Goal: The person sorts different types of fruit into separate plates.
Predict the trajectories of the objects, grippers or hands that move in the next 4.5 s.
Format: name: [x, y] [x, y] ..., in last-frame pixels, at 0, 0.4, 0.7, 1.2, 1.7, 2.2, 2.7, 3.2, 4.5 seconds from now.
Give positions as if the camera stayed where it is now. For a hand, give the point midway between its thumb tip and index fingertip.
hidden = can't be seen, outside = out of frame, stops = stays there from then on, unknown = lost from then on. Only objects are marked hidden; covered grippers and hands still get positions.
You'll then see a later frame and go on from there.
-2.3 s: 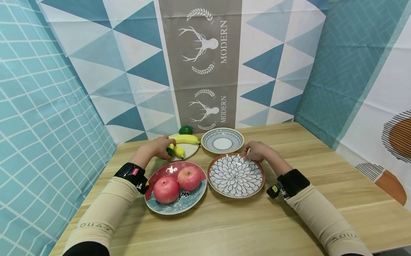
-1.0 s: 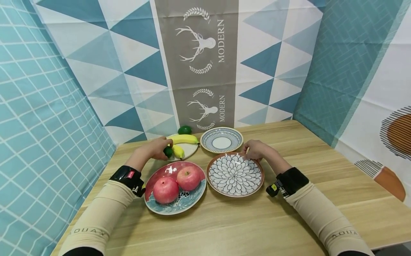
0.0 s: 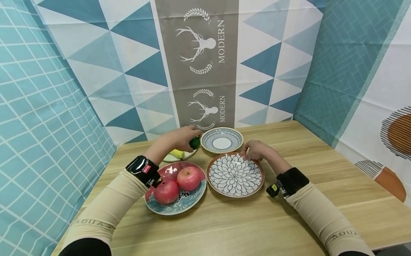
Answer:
green avocado: [195, 143] [207, 145] [219, 147] [231, 157] [239, 170] [240, 172] [235, 170] stops
left hand: [192, 145] [205, 148] [219, 152] [230, 160] [237, 174] [238, 176] [230, 165] [218, 139] [186, 120]

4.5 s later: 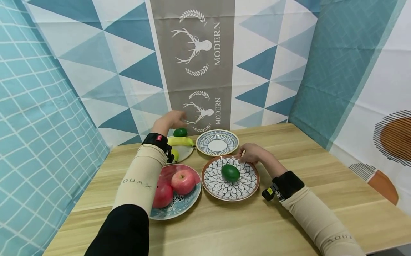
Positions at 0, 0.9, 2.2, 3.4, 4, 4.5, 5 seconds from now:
green avocado: [180, 132] [180, 132] [183, 130] [187, 117] [189, 116] [194, 117] [202, 121]
left hand: [182, 121] [176, 123] [178, 131] [183, 119] [185, 117] [192, 118] [201, 122]

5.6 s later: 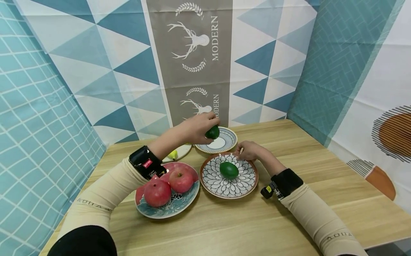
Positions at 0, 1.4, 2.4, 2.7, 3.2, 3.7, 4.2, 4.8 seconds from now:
green avocado: [212, 132] [222, 173] [221, 180] [222, 181] [220, 181] [218, 180] stops
left hand: [212, 134] [222, 176] [220, 185] [221, 186] [220, 186] [220, 184] [215, 167] [189, 147]

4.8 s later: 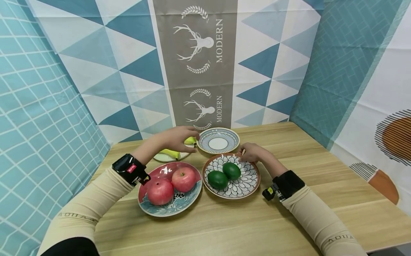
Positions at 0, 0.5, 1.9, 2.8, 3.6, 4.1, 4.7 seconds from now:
left hand: [193, 147] [177, 143] [165, 151] stops
right hand: [237, 160] [237, 160] [236, 160] [237, 158] [238, 123] [235, 126] [231, 126]

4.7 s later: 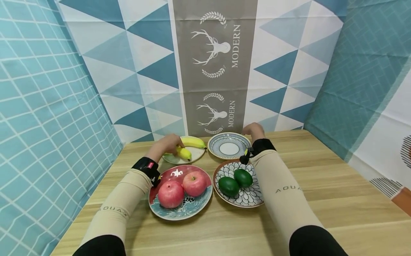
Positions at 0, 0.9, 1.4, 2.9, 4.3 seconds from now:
yellow banana: [182, 151] [181, 152] [181, 152] [205, 138] [226, 136]
left hand: [177, 153] [177, 153] [176, 152] [201, 140] [220, 137]
right hand: [244, 131] [246, 142] [246, 142] stops

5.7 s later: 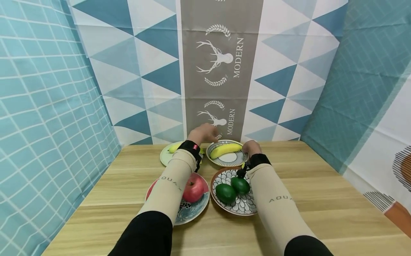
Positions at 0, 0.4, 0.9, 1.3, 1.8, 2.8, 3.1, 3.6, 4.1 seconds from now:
yellow banana: [177, 147] [177, 147] [177, 147] [177, 147] [177, 147] [196, 142] [194, 140] [203, 139] [215, 136]
left hand: [212, 139] [200, 137] [191, 142] [187, 145] [185, 147] [184, 146] [183, 144] [189, 144] [200, 144]

